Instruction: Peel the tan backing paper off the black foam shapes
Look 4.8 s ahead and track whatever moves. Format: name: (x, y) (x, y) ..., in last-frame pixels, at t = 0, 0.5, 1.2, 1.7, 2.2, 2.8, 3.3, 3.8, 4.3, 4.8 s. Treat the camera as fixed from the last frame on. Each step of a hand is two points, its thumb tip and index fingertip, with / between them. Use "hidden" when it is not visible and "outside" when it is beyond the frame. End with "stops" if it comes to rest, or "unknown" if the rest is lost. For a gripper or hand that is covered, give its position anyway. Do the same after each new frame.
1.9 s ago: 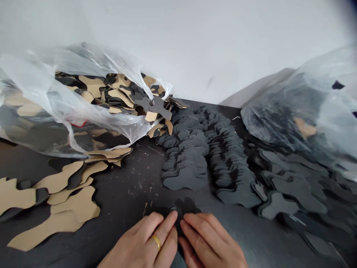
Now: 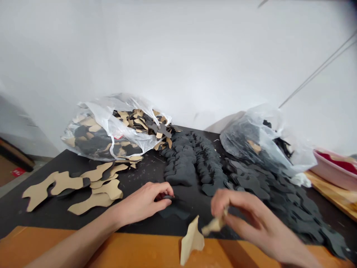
dark grey three-lobed adhesive shape: (169, 198) (176, 206) (176, 207) (176, 206) (176, 207) (174, 206) (175, 207) (173, 208) (239, 182) (243, 195)
black foam base shape: (174, 211) (174, 211) (174, 211) (174, 211) (174, 211) (174, 211) (175, 209) (173, 210) (239, 185) hidden
tan backing paper: (215, 223) hidden hidden hidden hidden hidden hidden hidden (204, 225) (204, 225)
left hand: (170, 201)/(173, 201) (166, 211)/(174, 205) (162, 211)/(168, 217) (163, 209)/(169, 217) (164, 210)/(168, 218) (161, 213)/(160, 221) (161, 209)/(164, 207) (163, 216)/(167, 210) (166, 200)/(176, 199) (127, 163)/(132, 160)
right hand: (221, 213)/(216, 216) (190, 211)/(178, 209) (191, 219)/(183, 217) (191, 222)/(182, 219) (190, 222)/(181, 218) (192, 227)/(181, 221) (202, 225)/(191, 220) (187, 215)/(184, 214) (249, 188)/(248, 181) (186, 182)/(186, 179)

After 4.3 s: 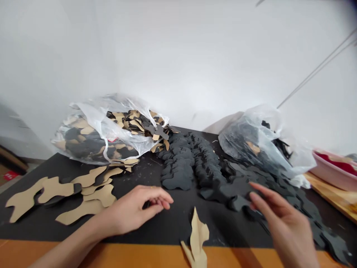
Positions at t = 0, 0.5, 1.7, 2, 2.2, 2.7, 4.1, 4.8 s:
dark grey three-lobed adhesive shape: (238, 187) (242, 201) stops
dark grey three-lobed adhesive shape: hidden hidden (129, 158) (161, 183) (166, 199) (167, 205) (170, 198) (166, 208)
black foam base shape: (178, 181) (178, 180) (167, 221) stops
tan backing paper: hidden hidden (135, 156) hidden hidden hidden (172, 209) (169, 212)
left hand: (162, 207)/(173, 206) (121, 167)/(127, 164) (134, 160)/(133, 162) (160, 179)/(153, 177) (170, 191)/(165, 192) (167, 196)/(162, 201) (162, 206)/(163, 201) (156, 218)/(167, 217)
right hand: (249, 193)/(248, 184) (184, 187)/(183, 183) (177, 192)/(174, 195) (176, 191)/(177, 176) (172, 193)/(175, 194) (171, 198)/(175, 200) (173, 200)/(179, 190) (173, 218)/(170, 210)

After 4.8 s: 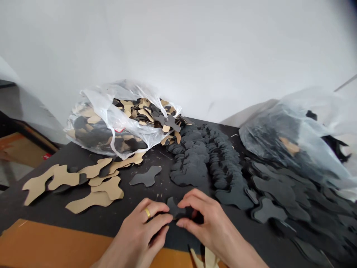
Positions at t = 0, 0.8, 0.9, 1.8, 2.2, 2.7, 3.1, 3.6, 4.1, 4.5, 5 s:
dark grey three-lobed adhesive shape: (175, 208) (172, 205) (172, 205) (172, 204) (171, 205) (173, 206) (173, 207) (173, 202) (170, 199) (170, 209) (176, 212)
tan backing paper: (178, 215) (174, 220) (174, 220) (174, 220) (173, 220) (173, 219) (173, 219) (170, 210) (164, 205) (226, 263) outside
left hand: (163, 219)/(175, 219) (161, 219)/(174, 215) (161, 219)/(174, 215) (158, 215)/(173, 213) (158, 215)/(167, 218) (160, 217)/(175, 211) (161, 216)/(172, 214) (163, 200)/(170, 203) (160, 211)/(170, 207) (162, 213)/(171, 205) (160, 221)/(173, 218)
right hand: (182, 219)/(179, 211) (184, 215)/(173, 209) (184, 214)/(173, 207) (183, 214)/(173, 207) (182, 214)/(172, 210) (181, 214)/(170, 211) (184, 216)/(174, 213) (187, 212)/(171, 209) (179, 211)/(174, 216) outside/(224, 262) (190, 213)/(178, 216)

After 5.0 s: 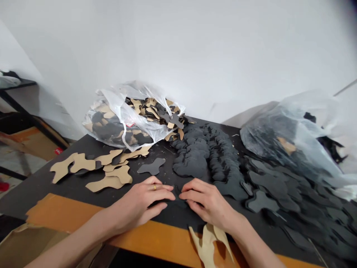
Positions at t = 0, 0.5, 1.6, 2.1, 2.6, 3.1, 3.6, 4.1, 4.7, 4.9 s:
dark grey three-lobed adhesive shape: (177, 196) (175, 197) (174, 197) (175, 199) (173, 198) (174, 195) (243, 166) (262, 202) stops
dark grey three-lobed adhesive shape: (152, 167) (152, 167) (152, 167) (152, 167) (152, 167) (152, 167) (159, 162) (157, 161) (173, 176) (173, 175)
black foam base shape: (176, 207) (176, 207) (176, 207) (176, 207) (174, 199) (175, 200) (244, 170) hidden hidden hidden
left hand: (163, 202)/(175, 200) (162, 201)/(171, 203) (163, 210)/(171, 206) (160, 207)/(167, 205) (159, 203)/(161, 204) (160, 203)/(165, 196) (157, 171)/(167, 158) (164, 160)/(161, 162) (176, 174)/(173, 177) (175, 171)/(172, 176)
right hand: (190, 198)/(179, 199) (191, 199)/(179, 201) (188, 203)/(179, 203) (202, 203)/(189, 206) (183, 205)/(185, 198) (183, 208)/(181, 190) (257, 174)/(253, 163) (195, 175)/(199, 168) (199, 168)/(200, 172) (201, 170)/(201, 168)

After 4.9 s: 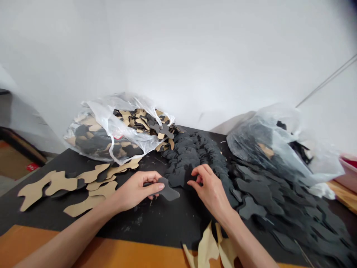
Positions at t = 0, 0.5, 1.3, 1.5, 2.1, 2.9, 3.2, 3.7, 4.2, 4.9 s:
dark grey three-lobed adhesive shape: (165, 188) (165, 197) (171, 196) (169, 202) (167, 207) (163, 206) (170, 198) (172, 202) (173, 204) (173, 205)
black foam base shape: (182, 179) (181, 189) (173, 213) stops
tan backing paper: hidden hidden hidden hidden (169, 196) (168, 199) (170, 204) (172, 211) stops
left hand: (167, 185)/(164, 190) (167, 186)/(163, 192) (169, 189)/(168, 189) (168, 191)/(168, 193) (166, 200)/(164, 203) (166, 194)/(165, 197) (165, 207)/(166, 198) (165, 209)/(174, 208) (166, 205)/(174, 204) (163, 207)/(176, 203)
right hand: (193, 181)/(192, 178) (186, 191)/(189, 184) (175, 192)/(181, 200) (173, 195)/(179, 202) (172, 202)/(173, 205) (179, 204)/(168, 200) (176, 196)/(180, 190) (178, 204)/(179, 203) (181, 212)/(175, 205) (182, 209)/(175, 203)

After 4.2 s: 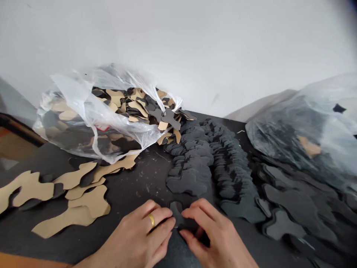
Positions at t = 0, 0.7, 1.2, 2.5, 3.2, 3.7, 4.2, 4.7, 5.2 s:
dark grey three-lobed adhesive shape: (178, 215) (178, 214) (178, 214) (175, 207) (178, 217) (178, 219) (178, 219) (177, 221) (174, 217)
black foam base shape: (177, 242) (177, 242) (177, 242) (177, 242) (177, 242) (177, 242) (177, 242) (177, 232) (174, 227)
tan backing paper: (177, 227) (177, 227) (177, 227) (166, 211) outside stops
left hand: (169, 227)/(179, 222) (165, 225)/(182, 220) (166, 225)/(179, 221) (161, 222)/(175, 208) (161, 226)/(172, 221) (160, 226)/(168, 235) (161, 231)/(169, 235) (162, 230)/(159, 238) (164, 227)/(175, 213)
right hand: (188, 229)/(180, 221) (190, 226)/(180, 218) (190, 225)/(179, 215) (184, 221)/(177, 226) (200, 235)/(188, 228) (199, 228)/(188, 232) (199, 230)/(189, 235) (204, 238)/(198, 243) (186, 234)/(183, 213)

